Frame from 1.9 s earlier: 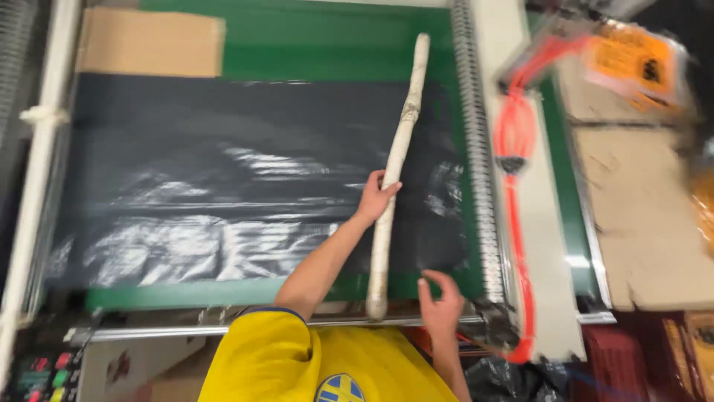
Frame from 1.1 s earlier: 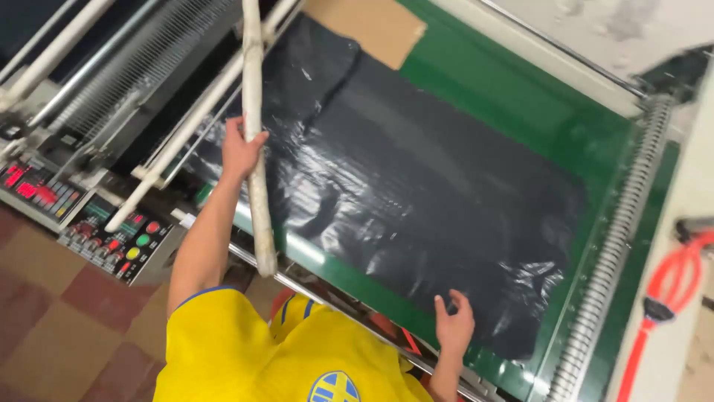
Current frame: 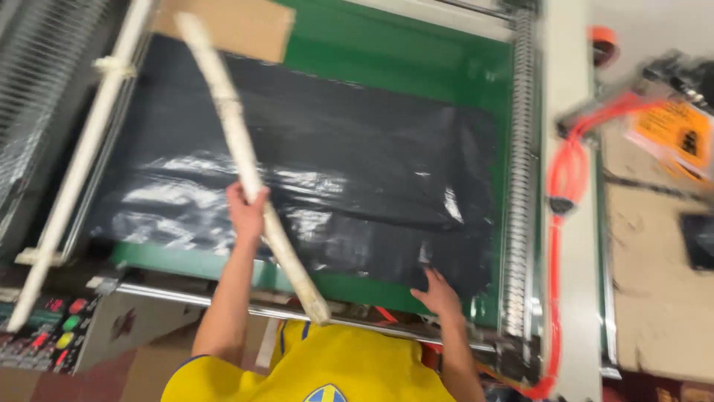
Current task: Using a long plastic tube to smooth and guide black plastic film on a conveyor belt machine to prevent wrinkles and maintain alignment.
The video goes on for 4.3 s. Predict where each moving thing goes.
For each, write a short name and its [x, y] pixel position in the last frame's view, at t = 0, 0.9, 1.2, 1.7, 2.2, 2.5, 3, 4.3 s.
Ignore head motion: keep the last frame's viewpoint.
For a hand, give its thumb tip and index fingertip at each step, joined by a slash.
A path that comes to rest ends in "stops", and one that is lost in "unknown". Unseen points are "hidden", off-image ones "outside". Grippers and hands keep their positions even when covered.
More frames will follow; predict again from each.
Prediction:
long white plastic tube: [245, 168] [302, 153] [460, 189] [280, 157] [88, 153] [274, 153] [457, 205] [351, 178]
black plastic film: [301, 173] [282, 171] [291, 167] [300, 180] [300, 180] [270, 172] [285, 173] [280, 169]
left hand: [267, 191]/[246, 183] [311, 169]/[294, 158] [463, 203]/[452, 194] [294, 180]/[277, 169] [127, 179]/[102, 175] [284, 170]/[270, 159] [463, 206]/[453, 197] [338, 184]/[343, 167]
right hand: [415, 286]/[430, 265] [392, 301]/[399, 286] [431, 308]/[434, 299] [420, 295]/[424, 274] [344, 268]/[346, 257] [382, 299]/[381, 288] [440, 311]/[437, 307] [430, 319]/[433, 308]

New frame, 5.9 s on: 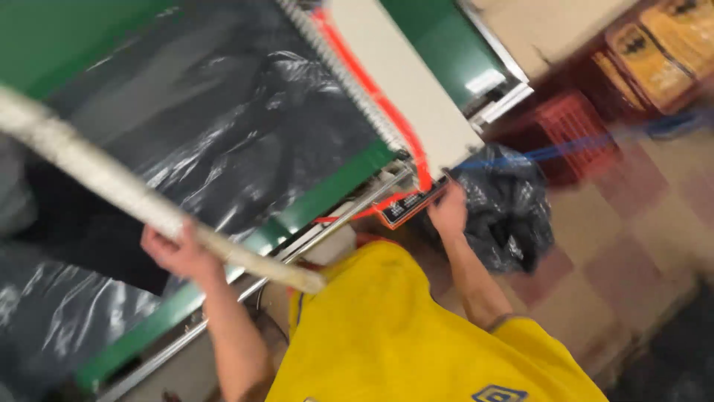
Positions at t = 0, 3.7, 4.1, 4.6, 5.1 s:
long white plastic tube: [139, 201] outside outside outside [163, 321]
left hand: [186, 220]/[155, 223] outside outside outside [228, 390]/[218, 379]
right hand: [430, 196]/[441, 184] outside outside outside [366, 372]/[368, 377]

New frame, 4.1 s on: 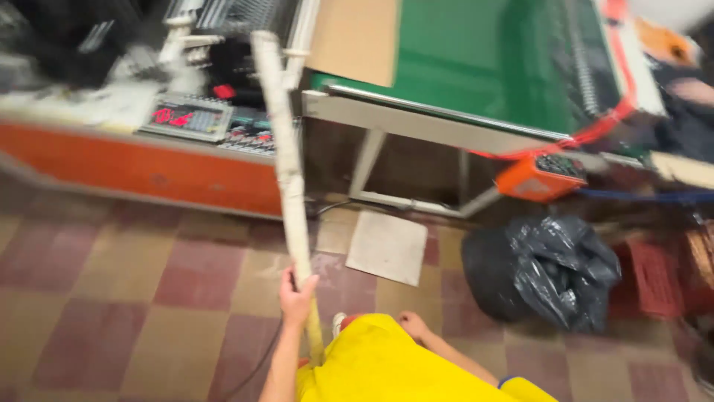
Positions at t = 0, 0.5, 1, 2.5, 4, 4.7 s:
long white plastic tube: [292, 207] [387, 142] [420, 78] outside outside outside
left hand: [314, 277]/[300, 268] [381, 216]/[373, 208] [408, 139]/[402, 134] [347, 16]/[333, 12] outside outside
right hand: [398, 322]/[394, 324] [429, 328]/[423, 331] [431, 260]/[429, 265] [545, 167]/[560, 163] [505, 112]/[513, 105] [516, 127]/[518, 127]

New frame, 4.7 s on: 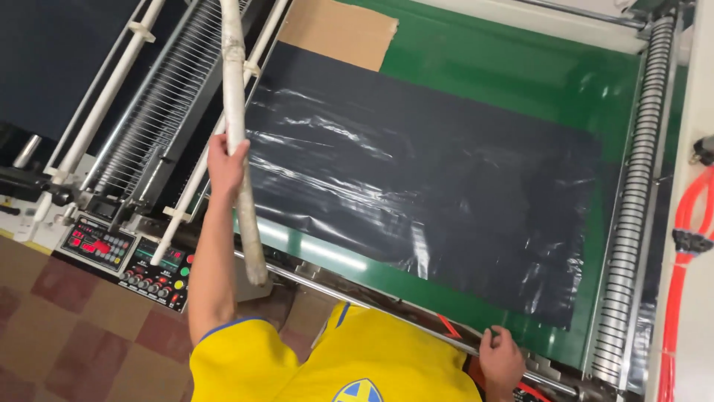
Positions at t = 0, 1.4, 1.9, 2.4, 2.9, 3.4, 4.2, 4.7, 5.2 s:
long white plastic tube: [235, 121] [341, 120] [237, 120] [494, 188] [422, 130] [208, 119] [533, 220] [326, 137] [205, 128]
black plastic film: [413, 184] [413, 184] [413, 184] [376, 162] [396, 177] [396, 177] [357, 163] [391, 188] [391, 188]
left hand: [246, 142]/[234, 141] [346, 149]/[334, 142] [252, 143]/[236, 143] [478, 180]/[467, 174] [410, 171]/[399, 158] [227, 144]/[209, 143] [544, 213]/[531, 214] [332, 154]/[322, 148] [215, 143]/[201, 139]
right hand: [489, 333]/[494, 330] [470, 331]/[475, 335] [481, 266]/[496, 253] [476, 334]/[480, 327] [470, 292]/[492, 276] [476, 298]/[487, 291] [482, 326]/[483, 321] [462, 300]/[463, 296] [444, 297]/[444, 287]

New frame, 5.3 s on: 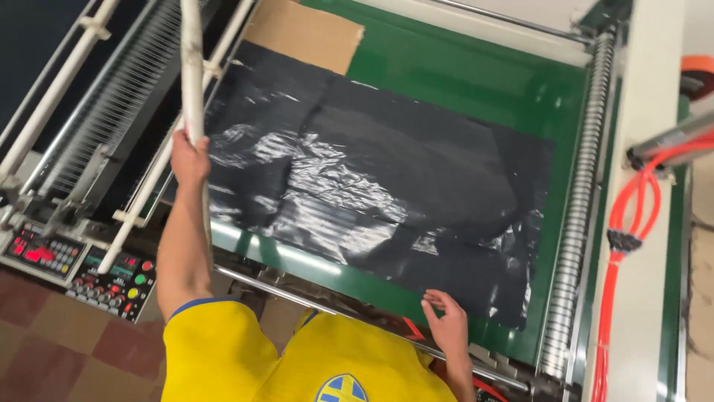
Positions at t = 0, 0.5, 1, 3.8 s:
long white plastic tube: [194, 117] [489, 217] [393, 154] [476, 181]
black plastic film: [374, 184] [355, 176] [365, 186] [320, 149]
left hand: [205, 137]/[190, 134] [498, 220]/[482, 216] [397, 168]/[385, 161] [477, 193]/[465, 189]
right hand: [425, 303]/[426, 293] [447, 329]/[448, 324] [462, 301]/[463, 298] [472, 375]/[499, 372]

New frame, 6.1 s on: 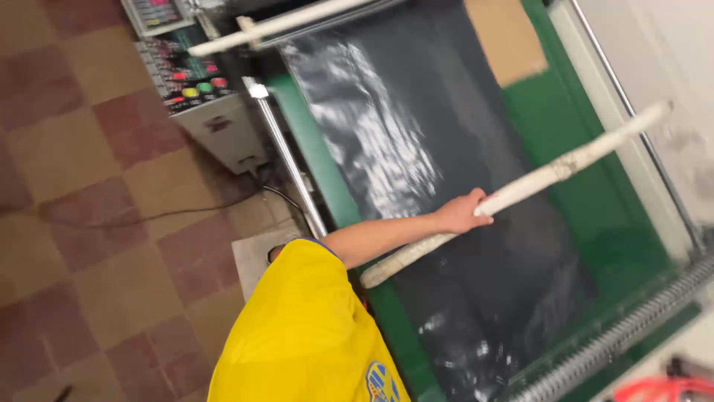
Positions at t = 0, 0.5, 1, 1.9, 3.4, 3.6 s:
long white plastic tube: [513, 193] [442, 95] [469, 166] [484, 208] [547, 306] [539, 280]
black plastic film: [441, 190] [441, 190] [426, 162] [455, 168] stops
left hand: [494, 220]/[484, 201] [435, 130]/[421, 113] [461, 182]/[455, 167] [473, 227]/[463, 196] [540, 321]/[535, 313] [531, 295]/[528, 281]

